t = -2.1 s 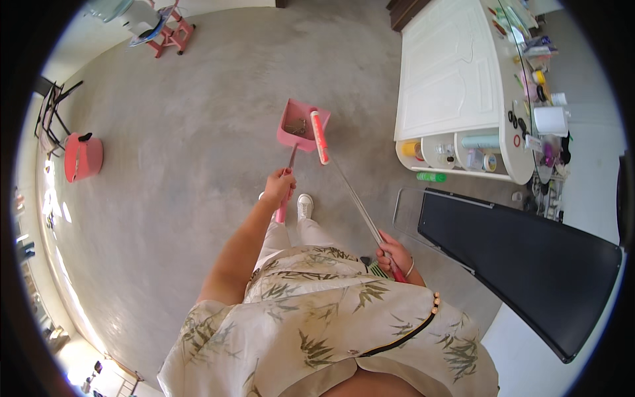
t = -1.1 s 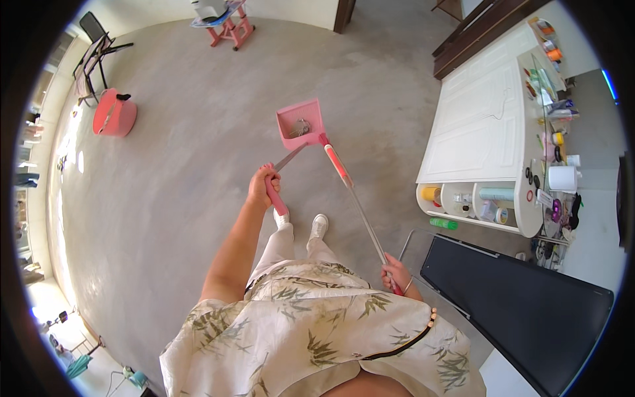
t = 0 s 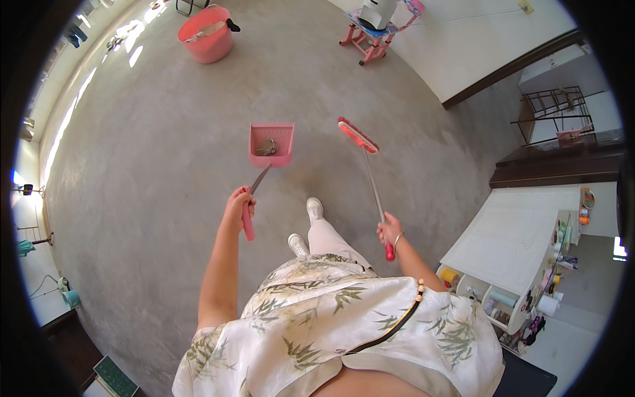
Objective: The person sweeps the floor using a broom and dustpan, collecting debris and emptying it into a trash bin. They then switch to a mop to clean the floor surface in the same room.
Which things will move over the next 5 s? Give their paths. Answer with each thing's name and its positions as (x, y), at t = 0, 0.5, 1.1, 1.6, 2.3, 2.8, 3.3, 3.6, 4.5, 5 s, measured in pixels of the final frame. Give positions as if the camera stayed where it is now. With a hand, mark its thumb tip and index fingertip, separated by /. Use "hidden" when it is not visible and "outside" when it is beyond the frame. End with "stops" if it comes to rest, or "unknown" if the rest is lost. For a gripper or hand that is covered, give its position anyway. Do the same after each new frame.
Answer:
pink long-handled dustpan: (272, 145) (252, 117) (207, 106) (190, 100) (140, 101) (125, 101) (133, 89) (134, 87) (101, 113) (72, 149)
red broom with metal handle: (358, 136) (363, 103) (239, 71) (280, 64) (188, 71) (167, 58) (192, 47) (155, 76) (171, 68) (131, 104)
left hand: (250, 197)/(250, 191) (228, 178)/(228, 172) (200, 158)/(201, 154) (180, 141)/(181, 138) (133, 144)/(134, 142) (116, 135)/(119, 132) (117, 116)/(119, 115) (120, 110)/(122, 109) (91, 149)/(92, 147) (68, 183)/(69, 181)
right hand: (380, 224)/(385, 212) (348, 128)/(347, 129) (267, 84)/(268, 85) (274, 88)/(275, 89) (175, 86)/(176, 86) (175, 73)/(173, 74) (186, 72)/(188, 72) (166, 97)/(173, 95) (168, 90)/(169, 92) (123, 123)/(124, 123)

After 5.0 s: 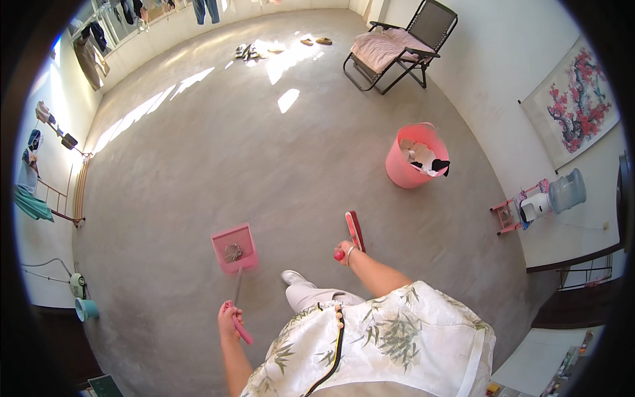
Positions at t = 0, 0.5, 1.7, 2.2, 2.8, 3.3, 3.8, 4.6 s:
pink long-handled dustpan: (235, 248) (158, 251) (89, 236) (87, 219) (85, 225) (87, 232) (78, 249) (59, 291)
red broom with metal handle: (354, 230) (199, 209) (137, 193) (106, 181) (93, 186) (93, 221) (87, 222) (60, 260)
left hand: (232, 312)/(228, 305) (167, 304)/(166, 301) (88, 272)/(89, 269) (82, 251)/(85, 250) (82, 248)/(84, 248) (84, 248)/(89, 251) (84, 269)/(84, 271) (68, 306)/(68, 307)
right hand: (332, 247)/(332, 246) (205, 213)/(204, 214) (129, 203)/(131, 202) (107, 213)/(106, 215) (104, 206)/(106, 205) (106, 217)/(111, 214) (96, 226)/(99, 223) (68, 256)/(69, 255)

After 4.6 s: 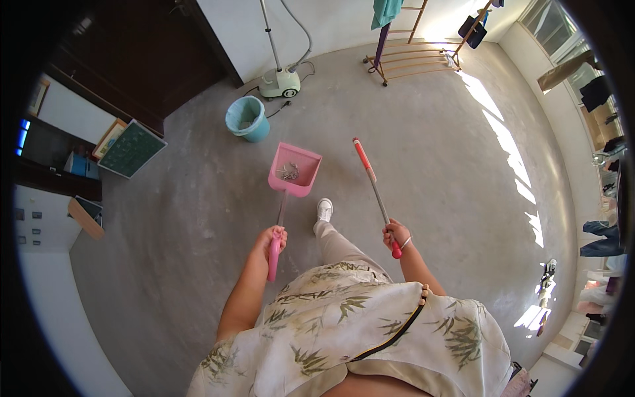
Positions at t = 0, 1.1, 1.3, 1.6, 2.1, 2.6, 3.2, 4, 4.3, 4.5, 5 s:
pink long-handled dustpan: (295, 169) (310, 74) (309, 57) (314, 49) (321, 50) (319, 48) (317, 47) (310, 73) (317, 80) (320, 80) (329, 78)
red broom with metal handle: (364, 160) (349, 61) (347, 42) (344, 28) (338, 37) (323, 38) (343, 30) (329, 54) (323, 66) (339, 79) (356, 39)
left hand: (282, 230)/(280, 231) (293, 94)/(293, 98) (293, 65)/(295, 74) (297, 61)/(295, 62) (311, 64)/(304, 65) (307, 62)/(301, 63) (307, 60)/(301, 62) (299, 96)/(295, 98) (309, 108)/(305, 110) (312, 104)/(307, 106) (304, 96)/(300, 99)
right hand: (389, 224)/(390, 221) (358, 96)/(358, 97) (359, 80)/(363, 80) (368, 57)/(369, 57) (379, 62)/(377, 62) (365, 63)/(362, 63) (376, 60)/(376, 59) (364, 95)/(363, 92) (373, 103)/(367, 100) (408, 111)/(400, 107) (381, 74)/(380, 72)

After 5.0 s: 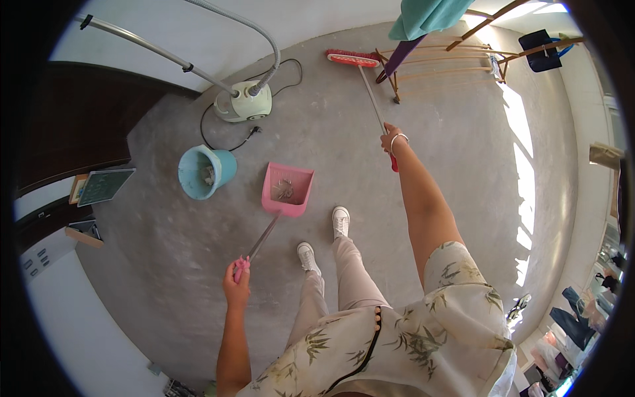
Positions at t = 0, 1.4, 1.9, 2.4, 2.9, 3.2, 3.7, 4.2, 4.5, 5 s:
pink long-handled dustpan: (288, 190) (293, 245) (320, 254) (320, 253) (314, 248) (310, 250) (287, 277) (251, 285) (250, 286) (237, 314)
red broom with metal handle: (353, 59) (319, 161) (390, 170) (362, 200) (344, 204) (362, 186) (289, 264) (260, 294) (292, 312) (293, 322)
left hand: (246, 267)/(242, 262) (266, 311)/(262, 300) (286, 303)/(282, 291) (292, 293)/(286, 282) (287, 277)/(295, 279) (298, 295)/(299, 298) (285, 302)/(285, 303) (268, 318)/(267, 321) (266, 323)/(264, 326) (246, 344)/(246, 343)
right hand: (385, 143)/(386, 130) (388, 251)/(385, 241) (415, 274)/(418, 260) (366, 288)/(369, 274) (382, 306)/(387, 291) (371, 270)/(374, 257) (347, 342)/(350, 328) (321, 366)/(319, 355) (336, 380)/(339, 370) (328, 379)/(331, 368)

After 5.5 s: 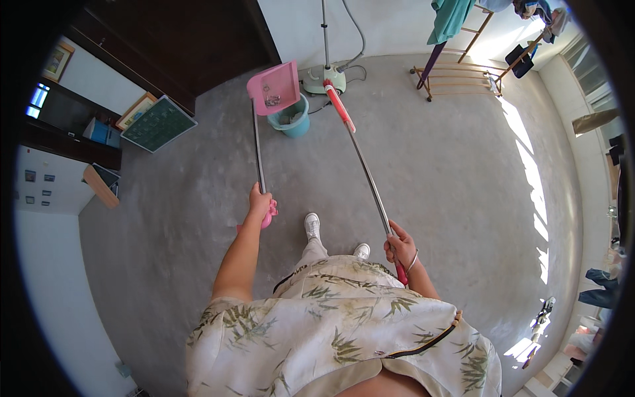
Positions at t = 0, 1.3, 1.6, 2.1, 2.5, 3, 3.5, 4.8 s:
pink long-handled dustpan: (274, 88) (269, 84) (272, 80) (268, 79) (271, 76) (270, 71) (237, 85) (260, 195)
red broom with metal handle: (339, 106) (294, 106) (286, 113) (293, 107) (292, 96) (284, 90) (322, 107) (287, 171)
left hand: (272, 196)/(268, 184) (240, 192)/(235, 177) (243, 190)/(239, 173) (241, 188)/(235, 173) (241, 190)/(237, 174) (235, 187)/(232, 172) (233, 190)/(232, 181) (240, 226)/(242, 229)
right hand: (391, 236)/(390, 222) (347, 223)/(351, 209) (336, 199)/(338, 186) (336, 191)/(339, 178) (337, 192)/(341, 178) (333, 190)/(338, 177) (354, 193)/(359, 183) (309, 244)/(313, 235)

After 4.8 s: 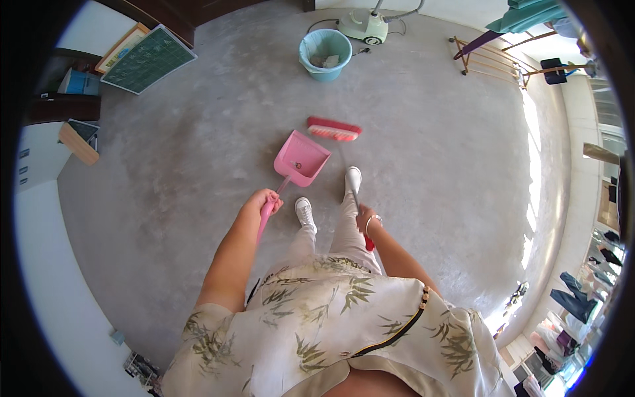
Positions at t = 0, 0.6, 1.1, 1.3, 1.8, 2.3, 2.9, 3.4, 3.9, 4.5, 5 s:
pink long-handled dustpan: (302, 158) (287, 127) (302, 27) (319, 17) (344, 12) (331, 24) (297, 88) (341, 281) (289, 363) (292, 391) outside
red broom with metal handle: (334, 129) (326, 104) (359, 46) (349, 56) (359, 51) (368, 59) (313, 146) (330, 322) (270, 384) (269, 392) outside
left hand: (276, 196)/(278, 200) (270, 213)/(267, 212) (256, 178)/(248, 154) (260, 164)/(251, 141) (262, 159)/(257, 132) (255, 163)/(250, 138) (232, 206)/(235, 186) (269, 263)/(270, 262) (274, 338)/(273, 338) (295, 377)/(295, 376) (303, 396)/outside
right hand: (358, 218)/(360, 207) (364, 250)/(369, 234) (375, 220)/(382, 200) (369, 195)/(374, 177) (377, 194)/(382, 176) (373, 213)/(379, 195) (315, 278)/(312, 274) (284, 338)/(277, 339) (241, 367)/(238, 367) (250, 382)/(248, 381) (252, 395)/(251, 395)

